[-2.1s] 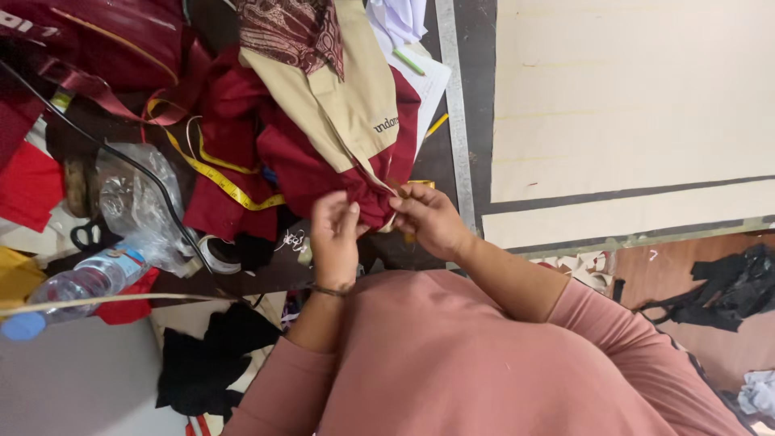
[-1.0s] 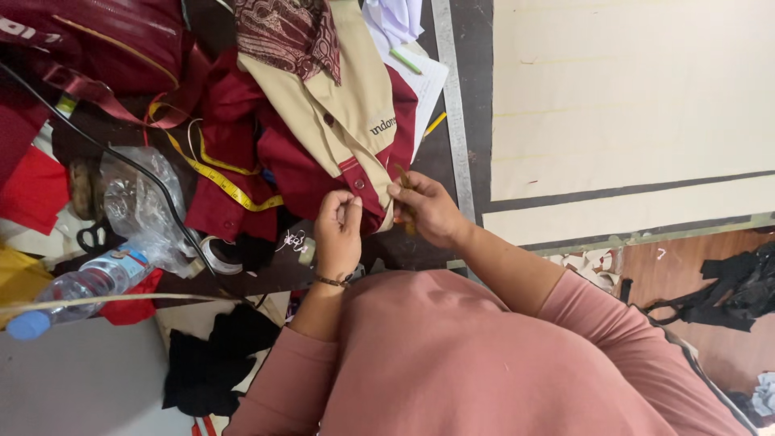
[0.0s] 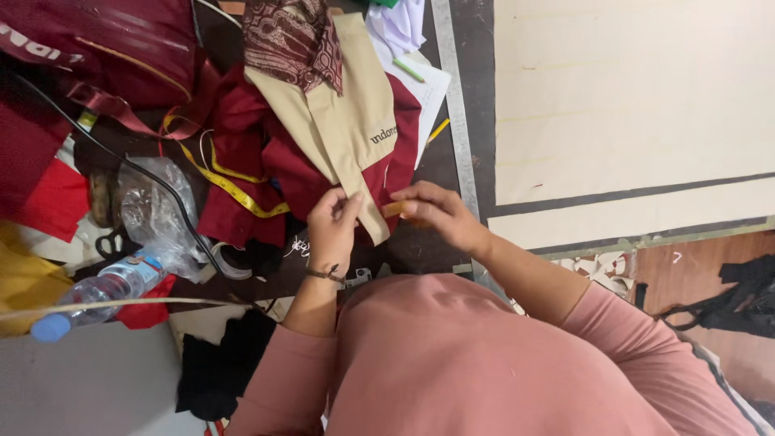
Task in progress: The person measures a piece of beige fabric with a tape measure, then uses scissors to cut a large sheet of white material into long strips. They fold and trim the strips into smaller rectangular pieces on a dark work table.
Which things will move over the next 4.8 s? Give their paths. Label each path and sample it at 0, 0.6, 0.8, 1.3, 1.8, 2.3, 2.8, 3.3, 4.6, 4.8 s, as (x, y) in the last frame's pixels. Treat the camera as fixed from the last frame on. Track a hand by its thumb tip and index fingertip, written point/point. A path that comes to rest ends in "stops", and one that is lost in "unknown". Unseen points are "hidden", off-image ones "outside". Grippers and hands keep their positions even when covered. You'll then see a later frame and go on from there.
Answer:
beige and maroon shirt: (333, 125) (339, 130) (337, 129) (338, 129) (336, 130) (335, 130) (357, 139) (378, 141) (373, 163) (372, 161)
yellow tape measure: (395, 208) (380, 204) (376, 201) (371, 202) (372, 204) (370, 204) (399, 205) (423, 205) (411, 226) (408, 226)
left hand: (357, 197)/(357, 196) (375, 211)/(372, 201) (376, 217)/(371, 201) (372, 210)/(367, 202) (370, 210)/(365, 202) (370, 211)/(364, 204) (395, 215)/(388, 209) (413, 216)/(412, 207) (403, 230)/(396, 220) (401, 231)/(394, 220)
right hand: (402, 202)/(391, 196) (386, 206)/(383, 196) (380, 203)/(379, 192) (374, 206)/(375, 190) (385, 199)/(385, 189) (385, 199)/(381, 190) (412, 202)/(405, 189) (442, 206)/(438, 202) (426, 225)/(421, 213) (428, 224)/(421, 214)

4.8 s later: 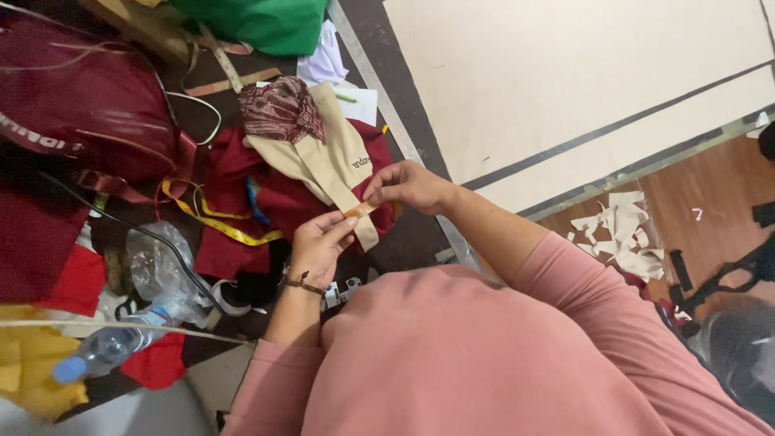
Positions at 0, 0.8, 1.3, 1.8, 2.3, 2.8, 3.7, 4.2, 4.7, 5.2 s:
beige and maroon shirt: (315, 166) (314, 166) (315, 168) (311, 154) (319, 145) (317, 149) (324, 160) (324, 158) (325, 158) (324, 165)
yellow tape measure: (358, 211) (359, 217) (359, 219) (365, 187) (366, 154) (366, 169) (411, 209) (384, 199) stops
left hand: (356, 218)/(350, 213) (356, 225)/(350, 222) (359, 224)/(353, 221) (366, 193)/(356, 191) (368, 160)/(358, 158) (369, 174)/(358, 174) (375, 195)/(371, 189) (369, 207)/(370, 198) (374, 211)/(366, 204) (373, 214)/(370, 217)
right hand: (371, 201)/(363, 194) (368, 214)/(364, 201) (368, 214)/(365, 201) (377, 181)/(374, 176) (382, 154)/(376, 151) (383, 165)/(379, 161) (418, 168)/(412, 180) (392, 198)/(385, 190) (386, 202)/(381, 194) (390, 199)/(391, 202)

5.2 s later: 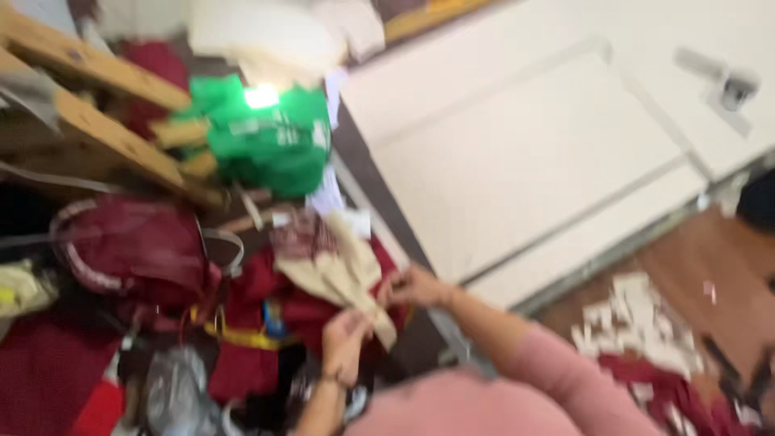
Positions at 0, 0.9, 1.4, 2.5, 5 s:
beige and maroon shirt: (327, 276) (331, 271) (326, 270) (326, 274) (243, 283)
yellow tape measure: (378, 305) (375, 294) (375, 300) (378, 302) (379, 323)
left hand: (371, 316)/(369, 318) (369, 304)/(362, 300) (370, 307)/(363, 302) (372, 310)/(366, 309) (259, 357)/(220, 379)
right hand: (383, 300)/(384, 303) (384, 287)/(379, 281) (384, 291)/(379, 283) (388, 294)/(386, 292) unknown

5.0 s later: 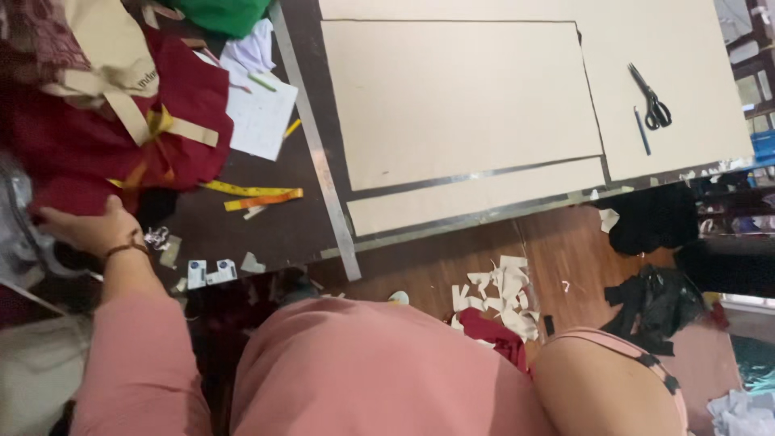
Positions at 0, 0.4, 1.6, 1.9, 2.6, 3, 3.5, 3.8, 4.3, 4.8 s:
beige and maroon shirt: (115, 103) (226, 136) (226, 136) hidden hidden hidden hidden hidden hidden hidden
black scissors: (650, 99) (650, 99) (650, 99) (635, 102) (649, 111) (636, 138) (617, 138) (615, 138) (612, 136) (598, 138)
left hand: (116, 196)/(52, 200) (373, 245)/(375, 229) (405, 220)/(399, 214) (496, 203)/(494, 190) (604, 172)/(604, 155) (607, 171)/(604, 158) (607, 174)/(604, 159) (604, 175)/(602, 160) stops

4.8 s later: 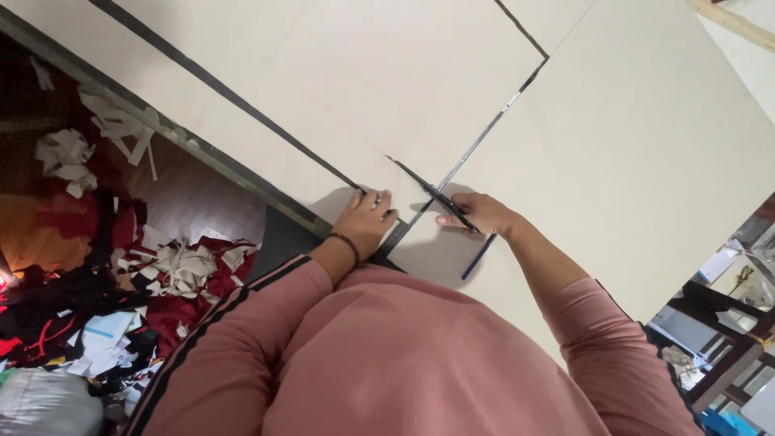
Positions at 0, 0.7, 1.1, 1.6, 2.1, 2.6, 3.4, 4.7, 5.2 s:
black scissors: (436, 195) (404, 175) (387, 158) (361, 139) (329, 116) (296, 90) (246, 53) outside outside
left hand: (385, 223)/(394, 212) (385, 225)/(390, 210) (333, 180)/(344, 161) (327, 177)/(336, 163) (321, 181)/(330, 170) (326, 175)/(327, 168) (240, 93)/(198, 38) (217, 68)/(167, 13) (177, 33)/outside
right hand: (436, 224)/(458, 225) (404, 204)/(427, 206) (392, 193)/(416, 196) (373, 180)/(399, 181) (346, 162)/(375, 164) (319, 142)/(348, 147) (277, 110)/(312, 119) (210, 60)/(245, 69) (175, 33)/(215, 45)

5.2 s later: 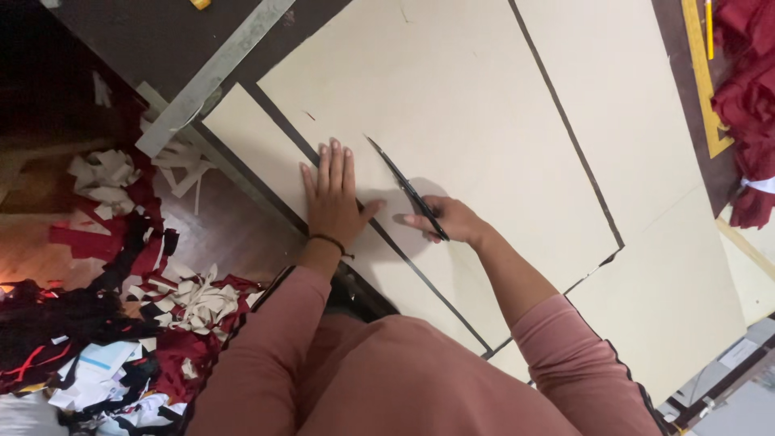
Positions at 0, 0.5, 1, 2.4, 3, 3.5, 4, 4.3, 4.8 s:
black scissors: (412, 193) (395, 169) (377, 147) (502, 326) (569, 356) (566, 339) (560, 332) (558, 327) (557, 318)
long off-white strip: (321, 212) (321, 212) (321, 212) (337, 228) (389, 270) (404, 286) stops
long off-white strip: hidden hidden hidden (364, 196) (405, 232) (397, 240) stops
left hand: (385, 202)/(349, 148) (381, 202)/(348, 147) (382, 199)/(348, 148) (358, 200)/(345, 153) (477, 319)/(497, 300) (489, 332)/(503, 315) (500, 337)/(520, 320) (503, 340)/(516, 321) (506, 342)/(519, 323)
right hand: (401, 220)/(423, 227) (382, 198)/(406, 205) (364, 178)/(388, 185) (483, 330)/(497, 334) (559, 376)/(557, 384) (565, 363)/(568, 360) (560, 357)/(566, 353) (556, 351)/(562, 347) (554, 343)/(564, 341)

